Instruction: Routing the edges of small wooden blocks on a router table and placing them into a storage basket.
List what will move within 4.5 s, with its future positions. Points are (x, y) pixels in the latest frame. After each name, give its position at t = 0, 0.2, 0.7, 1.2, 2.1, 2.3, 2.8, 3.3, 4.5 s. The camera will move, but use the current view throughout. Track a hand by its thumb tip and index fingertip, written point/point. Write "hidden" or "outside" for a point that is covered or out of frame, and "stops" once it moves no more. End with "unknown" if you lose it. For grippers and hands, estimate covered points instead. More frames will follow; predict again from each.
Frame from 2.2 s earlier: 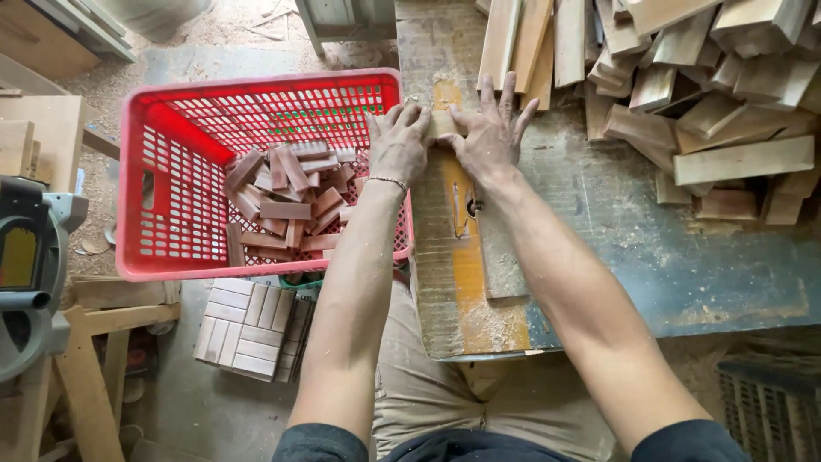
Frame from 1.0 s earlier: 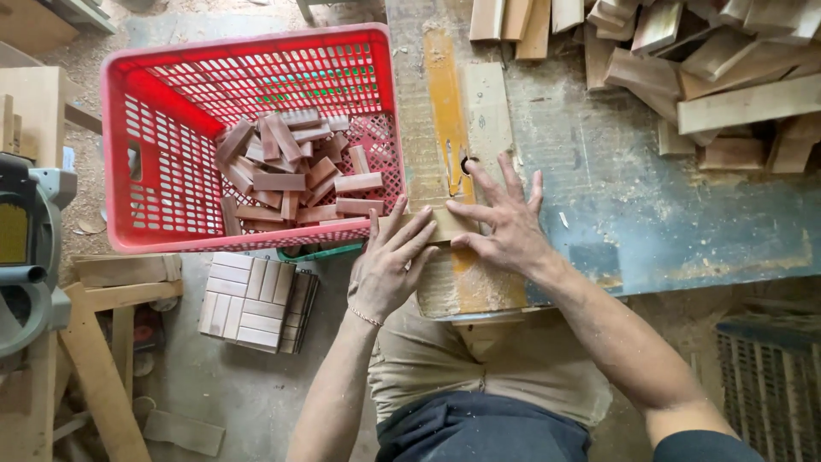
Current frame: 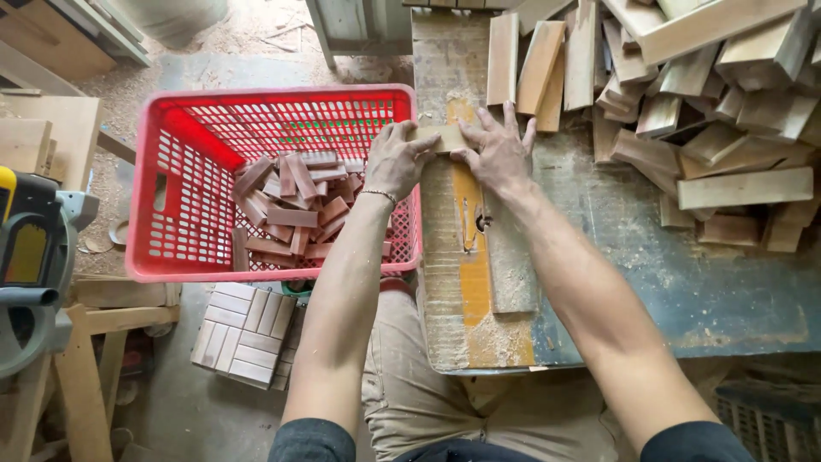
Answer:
light tan wooden block: (436, 139) (415, 123) (292, 228) stops
pale wooden block: (502, 59) (502, 59) (500, 58) (457, 269) (456, 279) (451, 259) (448, 208) (444, 142) (450, 273)
left hand: (433, 156)/(436, 141) (403, 143)/(401, 125) (361, 212)/(334, 191) (455, 293)/(445, 239) (454, 297)/(452, 271) (453, 273)/(449, 249) (448, 224)/(446, 201) (448, 156)/(446, 130) (453, 297)/(458, 269)
right hand: (457, 154)/(457, 126) (471, 142)/(480, 115) (486, 99)/(519, 75) (482, 281)/(474, 243) (460, 297)/(461, 260) (457, 275)/(459, 240) (454, 226)/(456, 192) (453, 156)/(454, 125) (461, 297)/(460, 256)

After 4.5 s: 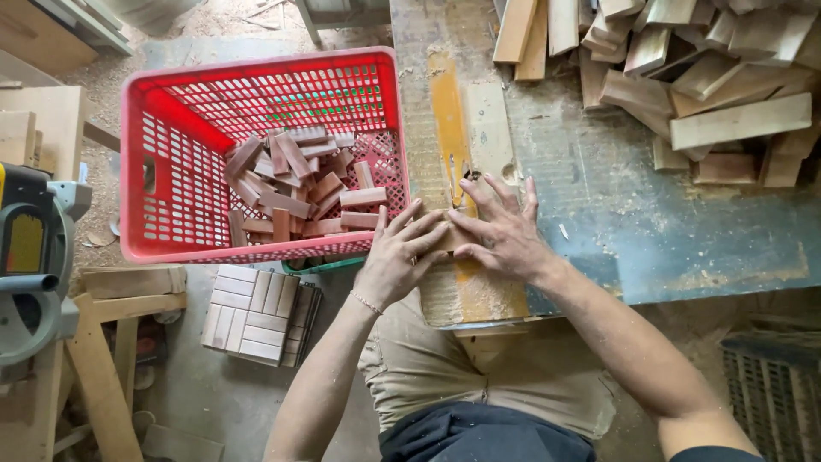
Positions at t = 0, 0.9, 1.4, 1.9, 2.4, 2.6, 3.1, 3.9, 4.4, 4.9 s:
pale wooden block: (443, 232) (427, 118) (405, 136) (323, 172) (252, 202) stops
tan and brown wooden block: (516, 26) (516, 26) (516, 26) (519, 10) (518, 48) (466, 148) (442, 258) (437, 195) (434, 139) (426, 86)
left hand: (445, 254)/(449, 226) (431, 129)/(427, 107) (374, 112)/(393, 128) (301, 176)/(286, 176) (380, 175)/(368, 155) (438, 189)/(393, 126) (435, 271)/(438, 249) (441, 212)/(439, 179) (433, 158)/(431, 124) (421, 109)/(415, 67)
right hand: (452, 253)/(450, 213) (438, 124)/(437, 94) (444, 100)/(439, 85) (489, 54)/(526, 33) (517, 81)/(535, 64) (495, 185)/(493, 135) (458, 280)/(450, 250) (443, 207)/(452, 177) (442, 152)/(444, 119) (449, 96)/(464, 55)

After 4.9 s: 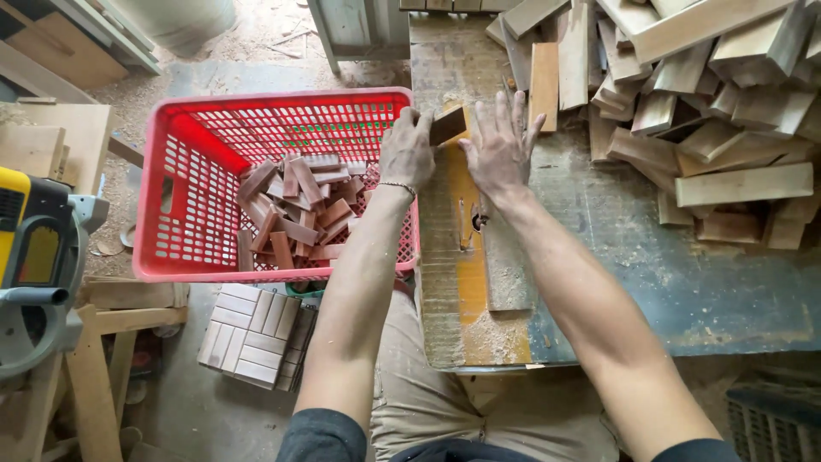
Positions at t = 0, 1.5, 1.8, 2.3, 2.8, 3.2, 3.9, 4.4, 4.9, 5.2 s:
tan and brown wooden block: (439, 130) (447, 203) (443, 153) (430, 170) hidden hidden (346, 228) stops
reddish tan wooden block: hidden hidden hidden hidden (619, 55) (476, 218) (448, 285) (449, 231) (445, 176) (443, 137)
left hand: (433, 150)/(429, 112) (450, 218)/(449, 189) (443, 164)/(439, 139) (413, 173)/(421, 176) (381, 197)/(363, 181) (445, 249)/(414, 196) (445, 304)/(443, 272) (445, 249)/(441, 217) (443, 192)/(440, 161) (437, 151)/(440, 125)
right hand: (460, 142)/(477, 105) (457, 219)/(457, 188) (456, 166)/(452, 135) (460, 141)/(461, 118) (561, 98)/(583, 84) (504, 235)/(500, 227) (454, 304)/(460, 266) (452, 247)/(453, 211) (450, 184)/(451, 157) (450, 148)/(456, 113)

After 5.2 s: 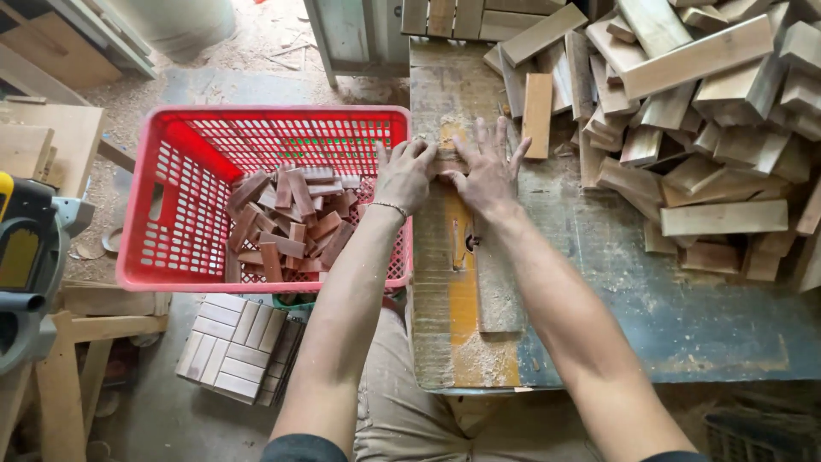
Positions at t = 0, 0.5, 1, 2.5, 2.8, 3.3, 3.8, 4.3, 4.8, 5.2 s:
reddish tan wooden block: (439, 162) (429, 269) (433, 288) (435, 156) (432, 200) (384, 233) (341, 262) stops
orange-brown wooden block: (536, 115) (536, 115) (536, 115) (536, 115) (536, 115) (539, 115) (480, 251) (443, 292) (445, 260) (443, 225)
left hand: (432, 174)/(436, 149) (426, 263)/(409, 248) (440, 318)/(443, 289) (428, 159)/(426, 151) (414, 198)/(419, 192) (345, 205)/(317, 198) (460, 252)/(474, 229) (422, 288)/(425, 267) (444, 275)/(444, 250) (443, 239)/(443, 214)
right hand: (445, 173)/(452, 139) (436, 314)/(454, 266) (446, 323)/(449, 287) (445, 172)/(442, 135) (462, 195)/(462, 167) (513, 152)/(547, 132) (494, 277)/(504, 232) (443, 318)/(456, 271) (447, 274)/(456, 246) (448, 238)/(454, 208)

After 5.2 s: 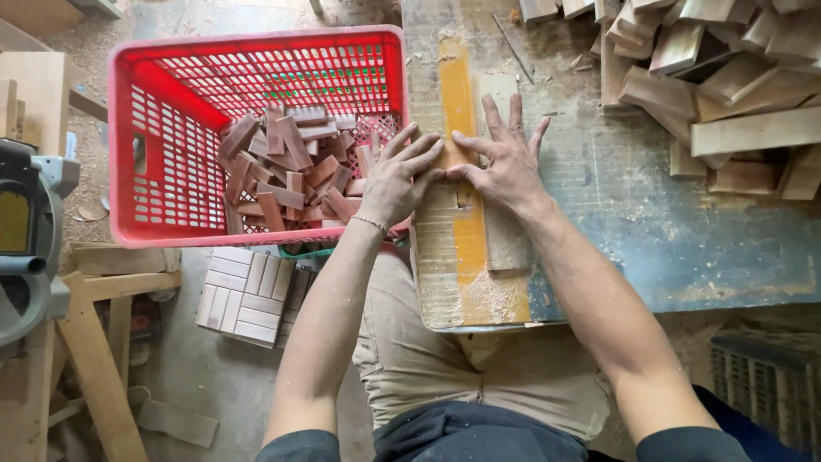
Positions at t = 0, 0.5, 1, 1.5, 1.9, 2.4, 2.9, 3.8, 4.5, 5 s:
orange-brown wooden block: (444, 158) (435, 76) (424, 233) (444, 231) (442, 180) (445, 162) (437, 90) (334, 116) (319, 167) (319, 167)
left hand: (444, 174)/(443, 146) (437, 96)/(442, 57) (413, 229)/(392, 210) (444, 254)/(450, 225) (441, 200)/(443, 173) (441, 185)/(444, 154) (432, 110)/(430, 82) (366, 113)/(320, 85) outside (758, 18)/(702, 43)
right hand: (450, 172)/(455, 138) (449, 102)/(481, 48) (453, 261)/(451, 219) (457, 256)/(456, 216) (453, 198)/(453, 167) (453, 180)/(451, 147) (447, 104)/(446, 71) (588, 105)/(604, 69) (733, 32)/outside outside

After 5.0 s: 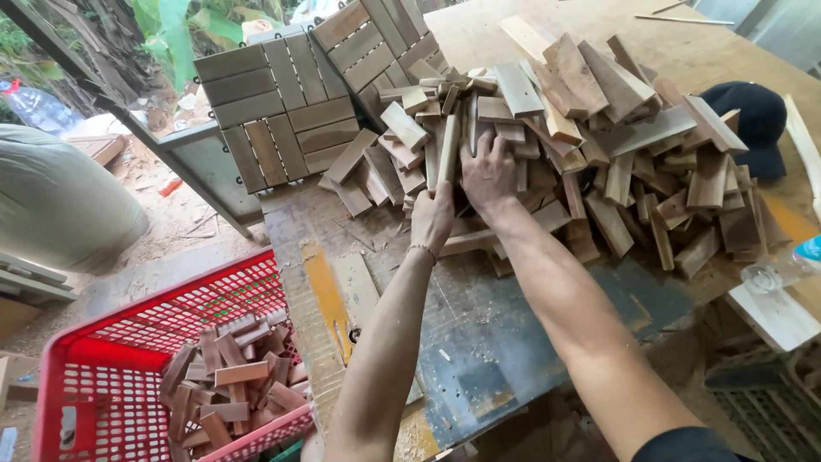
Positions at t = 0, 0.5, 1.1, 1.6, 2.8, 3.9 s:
bunch of wooden blocks: (443, 157) (453, 259) (470, 322) (432, 334) (446, 289) (419, 274)
pinkish brown wooden block: hidden (476, 269) (476, 269) (476, 269) (453, 185) hidden
left hand: (452, 183)/(448, 196) (471, 251)/(464, 263) (495, 347)/(462, 299) (469, 350)/(435, 310) (435, 301)/(434, 289) (450, 142)/(501, 153)
right hand: (472, 159)/(469, 143) (457, 315)/(478, 275) (463, 331)/(459, 288) (436, 367)/(433, 295) (440, 202)/(463, 169) (465, 186)/(475, 150)

